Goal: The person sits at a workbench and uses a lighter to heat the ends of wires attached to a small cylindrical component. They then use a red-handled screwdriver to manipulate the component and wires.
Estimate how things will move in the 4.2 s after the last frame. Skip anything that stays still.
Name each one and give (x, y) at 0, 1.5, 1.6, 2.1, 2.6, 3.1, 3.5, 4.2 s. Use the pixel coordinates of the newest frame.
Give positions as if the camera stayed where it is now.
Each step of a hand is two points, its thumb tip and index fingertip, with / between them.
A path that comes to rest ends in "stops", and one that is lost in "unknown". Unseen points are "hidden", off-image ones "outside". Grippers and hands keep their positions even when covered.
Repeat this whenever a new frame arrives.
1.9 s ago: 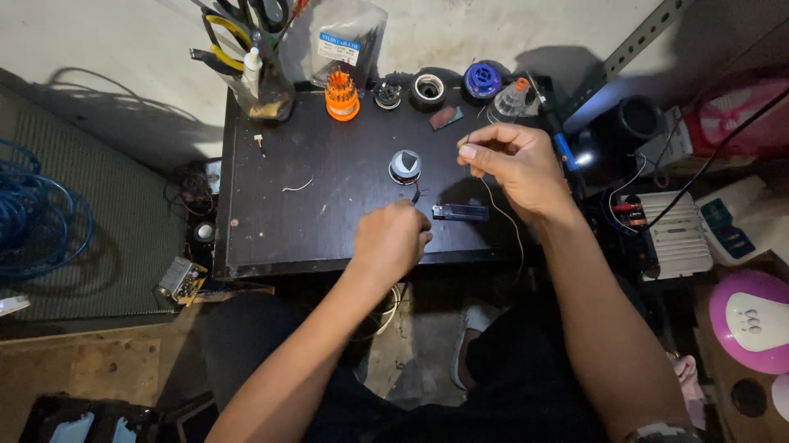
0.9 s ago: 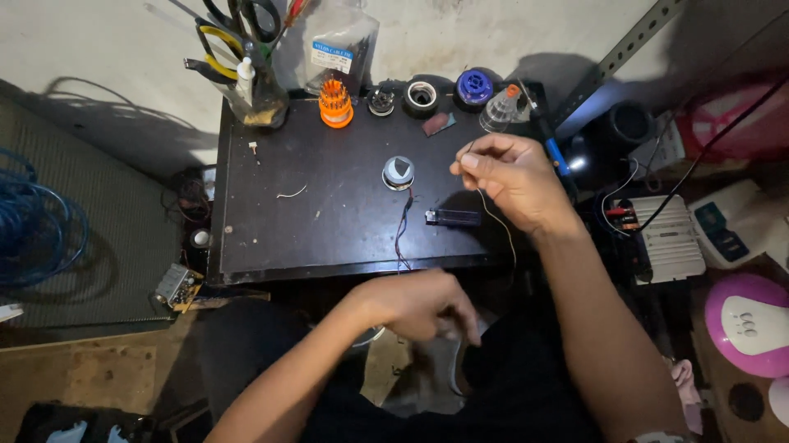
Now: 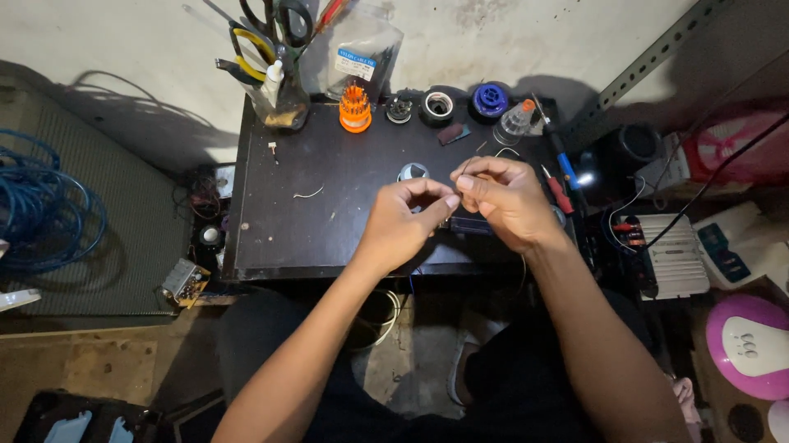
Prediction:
tiny component with thin wire leads: (455, 188) (456, 194) (455, 193) (455, 191) (449, 189) (452, 181) (457, 181) (473, 163)
left hand: (455, 201)/(458, 196) (449, 203)/(452, 194) (450, 203)/(452, 196) (446, 199)/(452, 195) (436, 187)/(446, 190) (436, 183)/(441, 185) (440, 182)/(449, 181) (389, 136)/(381, 153)
right hand: (459, 182)/(463, 178) (456, 177)/(471, 192) (456, 175)/(470, 191) (456, 174)/(465, 185) (472, 171)/(476, 146) (460, 185)/(462, 187) (464, 184)/(465, 184) (482, 165)/(478, 159)

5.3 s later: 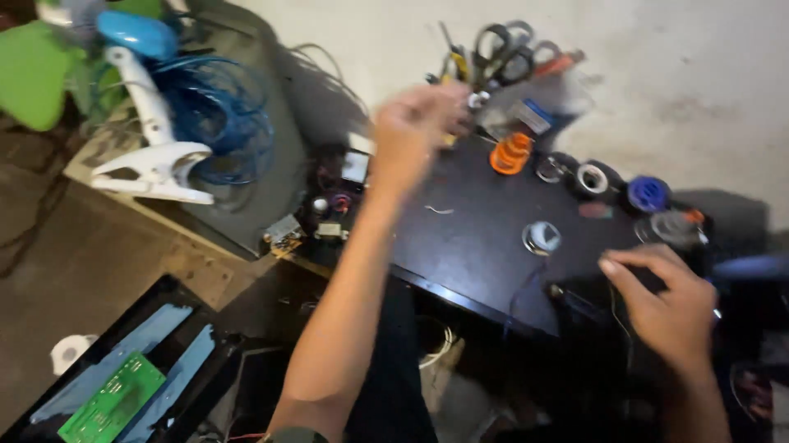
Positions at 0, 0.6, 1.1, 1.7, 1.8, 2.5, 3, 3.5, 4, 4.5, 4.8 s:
black analog multimeter: (341, 165) (341, 165) (347, 161) (340, 147) (340, 150) (310, 152) (317, 155) (309, 139) (309, 128) (342, 120) (390, 161)
tiny component with thin wire leads: (604, 256) (603, 262) (588, 256) (598, 255) (599, 255) (596, 264) (584, 259) (584, 258) (586, 261) (582, 253) (569, 252)
left hand: (459, 92)/(467, 91) (332, 158)/(311, 167) (354, 166)/(319, 167) (346, 147)/(309, 146) (346, 149)/(307, 150) (317, 149)/(316, 181) (318, 154)/(313, 174) (305, 144)/(298, 163) (300, 132)/(265, 142) (331, 123)/(320, 124) (378, 154)/(344, 151)
right hand: (606, 261)/(609, 258) (603, 265)/(602, 265) (589, 259)/(588, 256) (596, 262)/(598, 259) (600, 263)/(602, 256) (597, 272)/(598, 264) (585, 268)/(582, 263) (586, 266)/(584, 259) (589, 269)/(586, 263) (585, 259)/(582, 254) (573, 260)/(574, 255)

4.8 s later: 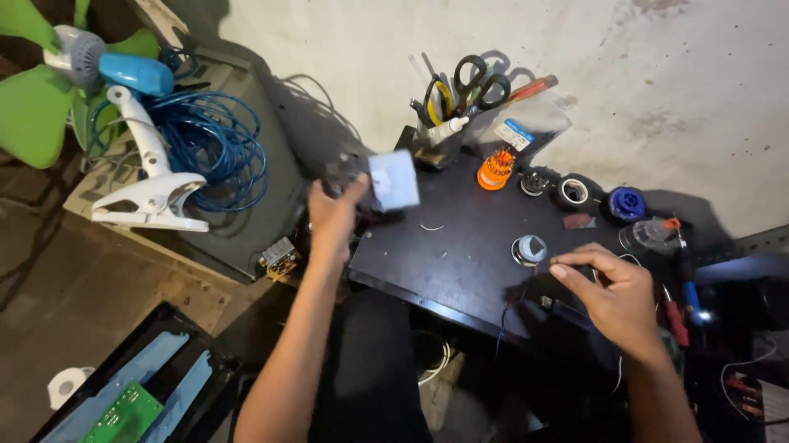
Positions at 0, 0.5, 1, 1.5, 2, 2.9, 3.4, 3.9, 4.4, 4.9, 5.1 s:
black analog multimeter: (376, 183) (431, 258) (436, 250) stops
red test probe: hidden hidden hidden hidden (348, 174) (508, 220) (539, 202) (538, 227) (529, 243) (529, 244) (533, 226)
black test probe: hidden hidden hidden hidden hidden (577, 245) (610, 230) (606, 232) (602, 233) (602, 234) (611, 233)
tiny component with thin wire leads: (551, 262) (504, 267) (488, 271) (493, 271) (499, 272) (553, 244) (568, 241) (562, 241) (563, 245) (560, 244) (564, 238)
left hand: (365, 177)/(334, 175) (427, 241)/(388, 229) (373, 209)/(360, 231) (369, 214)/(370, 228) (353, 195)/(352, 190) (499, 261)/(512, 255) (529, 222)/(569, 195) (552, 231)/(570, 218) (565, 248)/(558, 244) (562, 240)/(555, 253) (543, 227)/(538, 245)
right hand: (555, 270)/(555, 265) (508, 274)/(507, 267) (492, 277)/(490, 270) (496, 280)/(494, 271) (504, 282)/(501, 273) (560, 251)/(561, 249) (573, 247)/(569, 242) (567, 248)/(567, 248) (562, 252)/(563, 251) (558, 252)/(559, 252) (577, 249)/(570, 242)

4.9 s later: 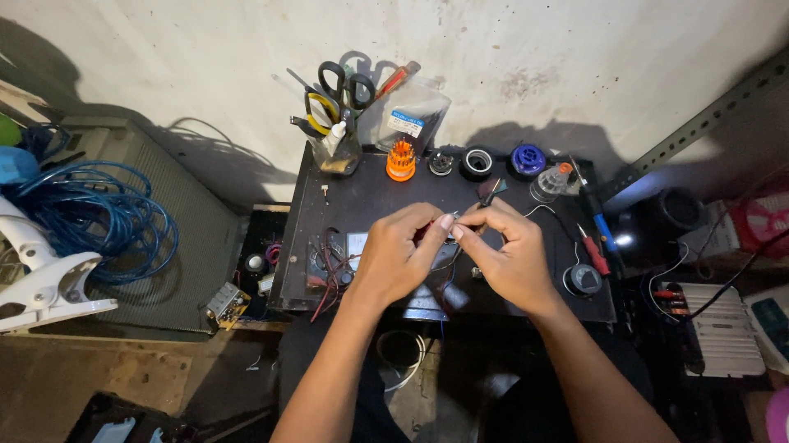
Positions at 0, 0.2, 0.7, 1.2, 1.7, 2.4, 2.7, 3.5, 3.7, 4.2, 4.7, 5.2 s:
black analog multimeter: (341, 257) (341, 257) (341, 257) (341, 257) (341, 257) (341, 257) (341, 257) (341, 257) (341, 257) (353, 258) (323, 238) (129, 120)
red test probe: (434, 226) (435, 208) (335, 175) (378, 184) (390, 189) (392, 188) (417, 196) (398, 223) (391, 215) (391, 215) (394, 238) hidden
black test probe: (487, 199) (494, 196) (474, 207) (441, 224) (440, 225) (472, 216) (476, 230) (431, 190) (417, 191) (418, 199) hidden hidden
tiny component with thin wire leads: (452, 220) (456, 212) (444, 210) (433, 208) (436, 212) (444, 210) (431, 215) hidden hidden hidden hidden hidden
left hand: (448, 217)/(450, 230) (432, 209)/(436, 226) (332, 181)/(355, 199) (377, 193)/(396, 213) (390, 196)/(404, 215) (391, 194)/(407, 214) (415, 202)/(423, 217) (387, 211)/(383, 203) (398, 297)/(368, 218) (371, 266)/(351, 235) (353, 278)/(340, 196) (212, 151)/(107, 66)
right hand: (455, 228)/(456, 227) (470, 220)/(462, 215) (465, 219)/(488, 190) (449, 222)/(430, 207) (451, 214)/(431, 218) (454, 211)/(454, 198) (438, 217)/(444, 204) (414, 184)/(411, 191) (401, 187)/(399, 195) (402, 174)/(405, 180) (403, 179)/(402, 179) (418, 186)/(419, 192)

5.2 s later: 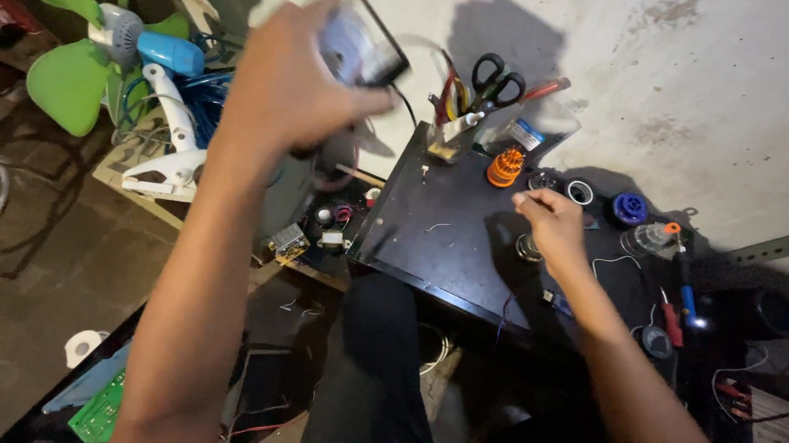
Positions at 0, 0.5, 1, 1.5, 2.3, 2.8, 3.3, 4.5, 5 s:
black analog multimeter: (345, 52) (322, 69) (332, 147) (336, 169) (350, 172) (353, 170) (382, 181) stops
tiny component with thin wire leads: hidden (541, 233) (565, 261) (577, 272) (576, 275) (587, 261) (589, 258) (571, 261) (578, 270)
left hand: (393, 100)/(338, 2) (352, 103)/(293, 60) (358, 162)/(312, 136) (356, 184)/(320, 158) (369, 188)/(339, 165) (380, 183)/(332, 159) (381, 184)/(374, 181) (562, 255)/(564, 257) (561, 239)/(563, 242)
right hand: (518, 197)/(516, 203) (547, 237)/(541, 237) (572, 264)/(564, 266) (582, 277)/(572, 279) (580, 281)/(569, 287) (590, 265)/(583, 278) (592, 264)/(594, 258) (575, 269)/(575, 264) (579, 276)/(579, 267)

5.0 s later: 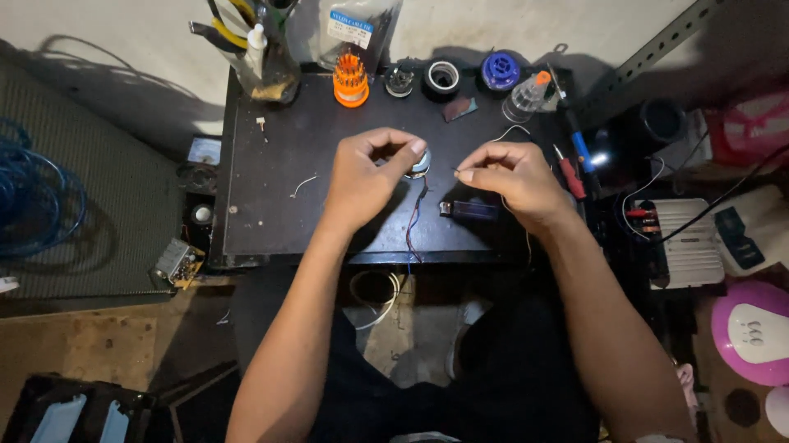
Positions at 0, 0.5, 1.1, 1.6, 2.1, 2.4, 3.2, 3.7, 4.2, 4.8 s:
tiny component with thin wire leads: (455, 170) (465, 162) (467, 171) (450, 176) (443, 166) (443, 166) (440, 169) (442, 167) (440, 175) (432, 181)
left hand: (421, 146)/(425, 148) (419, 135)/(428, 163) (441, 156)/(446, 152) (444, 164)/(448, 157) (441, 159)/(444, 155) (435, 166)/(442, 166) (430, 173)/(439, 171) (433, 170)/(437, 164) (431, 180)/(436, 179) (424, 186)/(428, 189)
right hand: (457, 177)/(455, 166) (470, 168)/(466, 160) (466, 168)/(463, 171) (453, 183)/(448, 182) (441, 171)/(444, 161) (451, 163)/(449, 159) (447, 169)/(444, 167) (449, 165)/(448, 163) (446, 168)/(443, 170) (438, 178)/(435, 179)

